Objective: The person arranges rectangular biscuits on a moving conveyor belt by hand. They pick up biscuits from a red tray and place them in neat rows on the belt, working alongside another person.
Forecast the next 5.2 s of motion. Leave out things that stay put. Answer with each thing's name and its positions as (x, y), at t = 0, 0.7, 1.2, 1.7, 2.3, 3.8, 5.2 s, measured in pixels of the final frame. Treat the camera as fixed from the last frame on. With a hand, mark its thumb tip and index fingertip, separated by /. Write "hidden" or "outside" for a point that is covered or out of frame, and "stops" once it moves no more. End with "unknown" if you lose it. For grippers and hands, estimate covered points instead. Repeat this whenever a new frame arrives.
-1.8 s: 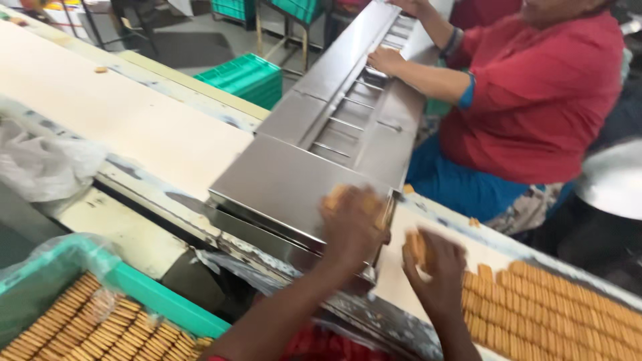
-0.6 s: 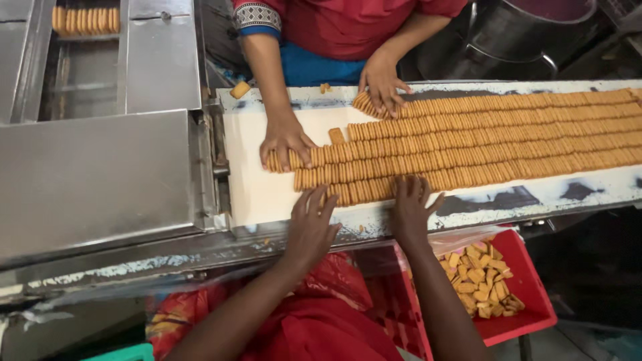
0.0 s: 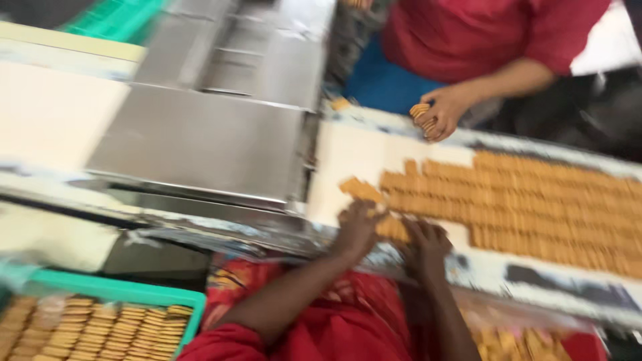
stack of biscuits: (363, 221) (213, 67) (250, 10) hidden hidden hidden hidden
stack of biscuits: (401, 232) (244, 47) hidden hidden hidden hidden hidden
stack of biscuits: hidden hidden (402, 167) (396, 201) (356, 205) (278, 19) hidden
stack of biscuits: hidden hidden (441, 169) (441, 206) (395, 210) hidden hidden
stack of biscuits: hidden hidden (411, 178) (411, 178) (411, 178) (411, 178) (328, 184)
stack of biscuits: hidden hidden hidden hidden hidden (471, 222) (398, 197)
left hand: (386, 242)/(390, 210) (235, 88)/(232, 59) (348, 179)/(347, 147) (385, 228)/(388, 194) (377, 223)/(380, 192) (388, 233)/(389, 211) (343, 197)/(339, 165)
right hand: (396, 245)/(404, 219) (245, 47)/(237, 18) (347, 216)/(348, 194) (432, 229)/(438, 206) (392, 227)/(400, 202) (424, 231)/(445, 209) (379, 203)/(387, 176)

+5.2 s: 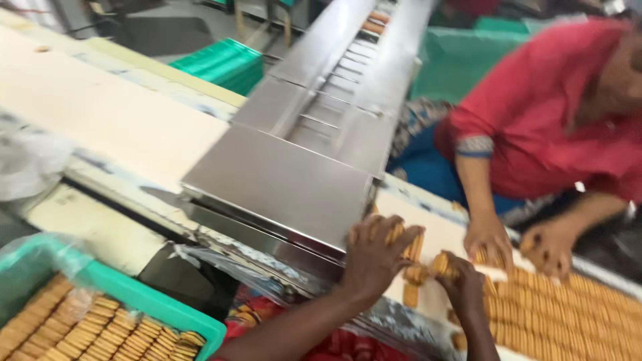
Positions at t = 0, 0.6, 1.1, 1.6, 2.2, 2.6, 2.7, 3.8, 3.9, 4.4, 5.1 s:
stack of biscuits: (391, 239) (281, 131) (365, 100) hidden hidden hidden hidden hidden hidden hidden hidden
stack of biscuits: (446, 268) (311, 123) hidden hidden hidden hidden hidden hidden hidden hidden hidden
stack of biscuits: hidden hidden (440, 248) (405, 284) (408, 284) (400, 287) (398, 289) (416, 288) (420, 291) (417, 287) (375, 280)
stack of biscuits: hidden hidden hidden (475, 341) (438, 298) (419, 308) (418, 311) (455, 310) (454, 313) (470, 312) (409, 299)
left hand: (400, 255)/(403, 223) (295, 150)/(295, 124) (428, 240)/(440, 218) (407, 280)/(413, 257) (411, 323)/(415, 276) (397, 318)/(411, 280) (396, 314)/(410, 280) (424, 314)/(431, 284) (424, 316)/(431, 285) (436, 326)/(435, 283) (395, 312)/(404, 283)
right hand: (425, 269)/(438, 244) (316, 120)/(320, 105) (499, 256)/(497, 244) (455, 345)/(460, 332) (434, 309)/(442, 304) (410, 323)/(426, 303) (410, 326)/(426, 305) (432, 325)/(441, 302) (436, 327)/(445, 307) (475, 329)/(483, 304) (401, 320)/(412, 288)

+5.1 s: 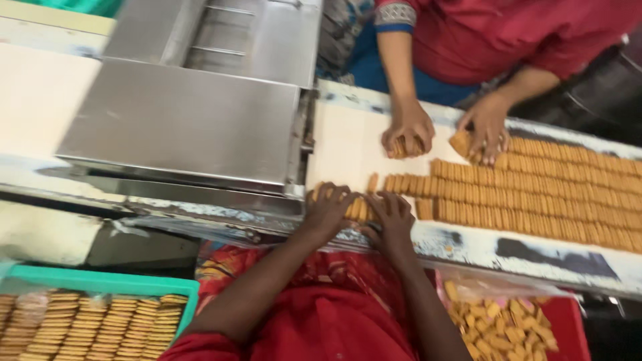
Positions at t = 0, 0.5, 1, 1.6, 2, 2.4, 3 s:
stack of biscuits: (329, 201) (234, 102) (220, 33) outside hidden hidden hidden
stack of biscuits: (366, 210) (297, 92) (237, 13) hidden hidden hidden hidden
stack of biscuits: hidden hidden hidden (451, 204) (451, 204) (439, 206) (348, 200)
stack of biscuits: hidden hidden hidden (494, 211) (494, 211) (480, 216) (387, 210)
left hand: (355, 225)/(359, 196) (271, 126)/(260, 88) (242, 58)/(241, 29) (375, 196)/(376, 175) (405, 224)/(400, 197) (413, 231)/(416, 194) (375, 216)/(378, 186)
right hand: (362, 231)/(367, 199) (290, 117)/(291, 81) (250, 13)/outside (375, 233)/(372, 201) (438, 225)/(438, 200) (485, 233)/(485, 214) (378, 217)/(386, 187)

